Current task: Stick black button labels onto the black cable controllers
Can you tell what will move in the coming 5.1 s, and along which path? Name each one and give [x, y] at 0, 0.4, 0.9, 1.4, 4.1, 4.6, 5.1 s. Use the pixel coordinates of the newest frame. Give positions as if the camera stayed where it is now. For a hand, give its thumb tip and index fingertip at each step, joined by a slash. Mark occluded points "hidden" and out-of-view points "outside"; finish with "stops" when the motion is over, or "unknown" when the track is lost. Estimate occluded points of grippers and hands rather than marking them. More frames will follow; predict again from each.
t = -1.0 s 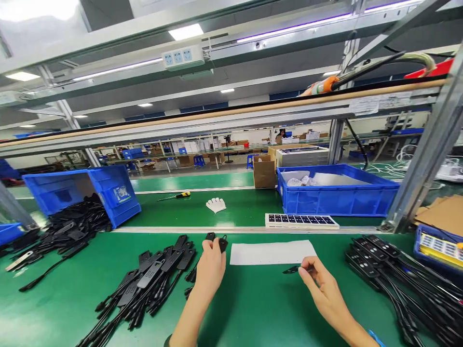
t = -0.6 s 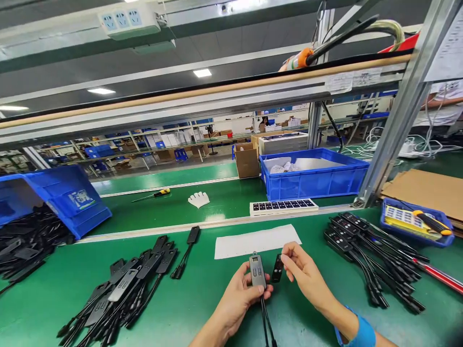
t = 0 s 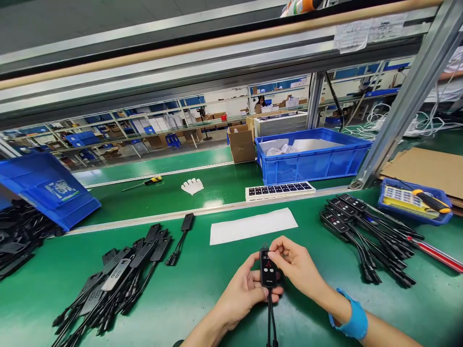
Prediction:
left hand: [278, 292]/[267, 256] [278, 285]/[268, 257] [278, 286]/[267, 257] [258, 258]/[266, 254] unknown
right hand: [269, 253]/[271, 255] [269, 253]/[272, 255] [269, 254]/[272, 255] [262, 276]/[260, 248] unknown

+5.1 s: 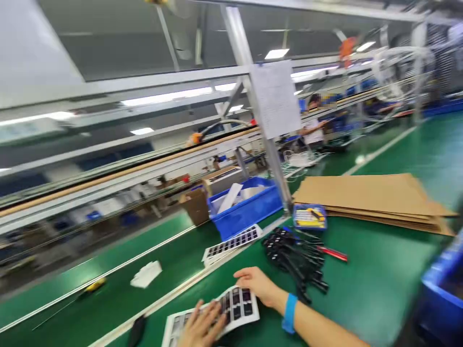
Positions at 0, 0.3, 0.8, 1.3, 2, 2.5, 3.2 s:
white sheet of black button labels: [213, 319] [200, 344] outside outside outside outside outside
left hand: [221, 346]/[229, 322] [211, 325]/[214, 302] outside outside outside stops
right hand: [229, 284]/[230, 279] [227, 305]/[219, 301] [241, 344]/outside [240, 326]/[242, 337] [236, 329]/[238, 335] [238, 331]/[238, 338] [237, 327]/[236, 333]

